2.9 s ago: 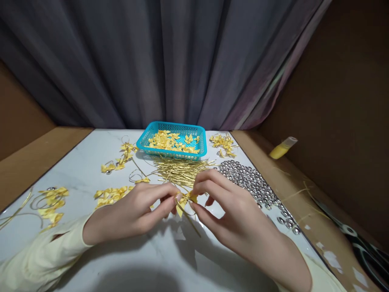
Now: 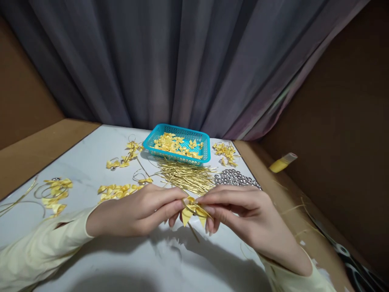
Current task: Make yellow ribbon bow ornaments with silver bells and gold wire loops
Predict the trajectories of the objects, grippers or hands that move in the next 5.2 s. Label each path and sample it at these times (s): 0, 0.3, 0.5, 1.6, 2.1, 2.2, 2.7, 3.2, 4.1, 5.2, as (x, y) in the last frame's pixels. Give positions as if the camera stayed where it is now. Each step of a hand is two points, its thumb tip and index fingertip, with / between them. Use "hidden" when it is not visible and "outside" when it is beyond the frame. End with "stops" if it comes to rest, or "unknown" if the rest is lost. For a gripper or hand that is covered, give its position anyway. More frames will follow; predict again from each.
yellow ribbon bow ornament with silver bell and gold loop: (193, 208) (195, 211) (197, 210) (198, 218) (198, 214) (198, 214) (199, 217) (198, 213) (197, 210) (196, 209)
left hand: (200, 202)/(202, 218) (202, 204)/(204, 220) (203, 204)/(207, 217) (201, 213)/(214, 215) (206, 209)/(216, 214) (208, 216)/(217, 216) (204, 211)/(214, 216) (203, 210)/(211, 212) (202, 205)/(206, 212) (204, 204)/(204, 212)
right hand: (225, 206)/(214, 208) (233, 210)/(215, 214) (234, 208)/(218, 211) (230, 211)/(217, 215) (232, 210)/(218, 213) (231, 209)/(218, 214) (232, 214)/(218, 220) (229, 213)/(221, 211) (238, 208)/(227, 205) (237, 210)/(231, 205)

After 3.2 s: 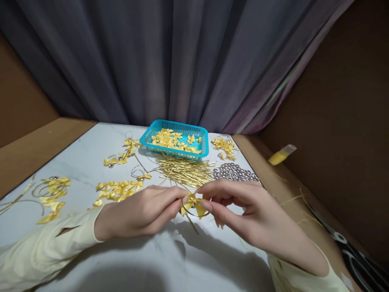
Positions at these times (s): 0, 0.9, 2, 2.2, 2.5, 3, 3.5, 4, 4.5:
yellow ribbon bow ornament with silver bell and gold loop: (193, 204) (192, 201) (190, 200) (189, 197) (185, 189) (190, 190) (191, 194) (186, 222) (183, 213)
left hand: (198, 201)/(207, 203) (197, 196)/(202, 204) (199, 195)/(201, 203) (198, 194)/(198, 201) (196, 187)/(198, 192) (199, 189)/(202, 197) (200, 195)/(203, 198) (196, 215)/(195, 228) (199, 202)/(207, 196)
right hand: (224, 203)/(217, 201) (234, 198)/(222, 195) (232, 198)/(225, 194) (226, 182)/(225, 191) (211, 189)/(205, 194) (208, 198)/(200, 201) (229, 191)/(223, 190) (213, 190)/(212, 192) (199, 201)/(199, 203)

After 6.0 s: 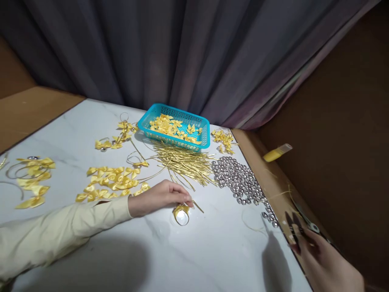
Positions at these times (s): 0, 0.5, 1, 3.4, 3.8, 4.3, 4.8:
small black thread snips: (295, 231) (281, 234) (282, 229) (292, 251) (212, 212) (192, 201) (190, 199)
left hand: (211, 197)/(212, 203) (211, 205)/(214, 201) (208, 206)/(214, 199) (206, 204)/(214, 198) (207, 205)/(215, 194) stops
right hand: (314, 235)/(313, 232) (299, 222)/(292, 214) (283, 221)/(290, 212) (302, 235)/(290, 246) (230, 210)/(226, 217) (213, 200)/(211, 207) (211, 198)/(209, 206)

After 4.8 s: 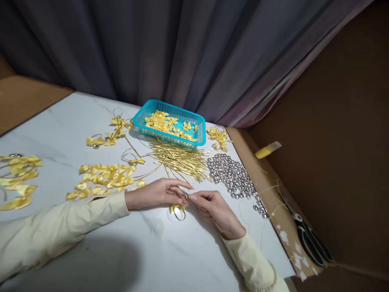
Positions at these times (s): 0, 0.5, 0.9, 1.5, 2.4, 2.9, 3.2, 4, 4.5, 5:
yellow ribbon bow ornament with silver bell and gold loop: (177, 210) (178, 210) (178, 210) (177, 210) (176, 210) (175, 211) (172, 213) (167, 220) stops
small black thread snips: (189, 195) (189, 196) (190, 195) (190, 195) (189, 197) (207, 189) (211, 190) (214, 194) (216, 197) (216, 197)
left hand: (204, 201)/(212, 188) (204, 200)/(212, 188) (204, 201)/(212, 188) (205, 201)/(210, 189) (204, 201)/(209, 188) (203, 201)/(209, 190) (199, 204)/(205, 200) (188, 195)/(197, 192) (190, 192)/(197, 190) (195, 202)/(200, 196)
right hand: (209, 194)/(206, 202) (211, 193)/(212, 204) (211, 193)/(213, 204) (212, 193)/(215, 204) (211, 194)/(212, 204) (223, 188)/(225, 196) (227, 189)/(229, 194) (204, 191)/(207, 191) (202, 194)/(204, 198) (210, 185)/(210, 188)

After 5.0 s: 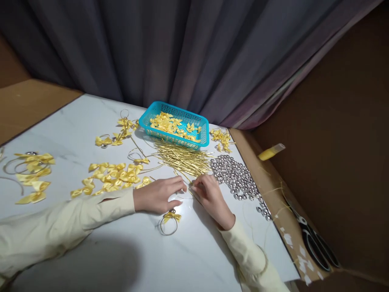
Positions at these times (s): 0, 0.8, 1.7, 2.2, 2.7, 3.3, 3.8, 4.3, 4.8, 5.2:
yellow ribbon bow ornament with silver bell and gold loop: (171, 219) (171, 219) (171, 219) (171, 219) (171, 219) (166, 221) (167, 219) (158, 218) (166, 219) (168, 207)
left hand: (199, 200)/(204, 195) (208, 193)/(204, 197) (210, 187)/(207, 189) (209, 187)/(206, 190) (208, 186)/(206, 189) (185, 185)/(183, 186) (177, 204)/(179, 214) (174, 200)/(166, 204) (184, 203)/(178, 208) (191, 205)/(185, 213)
right hand: (214, 185)/(214, 188) (203, 197)/(205, 204) (296, 171)/(299, 168) (296, 173)/(300, 171) (304, 169)/(309, 166) (195, 224)/(186, 221) (190, 200)/(190, 205) (184, 216)/(180, 220) (189, 199)/(190, 204) (192, 199)/(194, 202)

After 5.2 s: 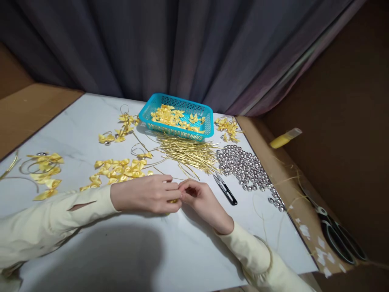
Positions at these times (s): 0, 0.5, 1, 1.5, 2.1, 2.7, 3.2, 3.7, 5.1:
yellow ribbon bow ornament with silver bell and gold loop: (174, 201) (175, 203) (179, 200) (180, 196) (181, 195) (178, 201) (179, 205) (177, 214) (181, 199)
left hand: (195, 198)/(189, 207) (193, 199)/(190, 203) (193, 197)/(197, 196) (192, 195)/(196, 193) (192, 195)/(197, 191) (192, 198)/(199, 197) (199, 197)/(202, 200) (197, 201)/(197, 211) (196, 188)/(194, 198)
right hand: (196, 193)/(198, 196) (197, 188)/(199, 191) (198, 185)/(202, 190) (200, 181)/(203, 185) (202, 180)/(205, 186) (200, 183)/(204, 189) (199, 191)/(204, 194) (201, 200)/(204, 197) (201, 185)/(206, 185)

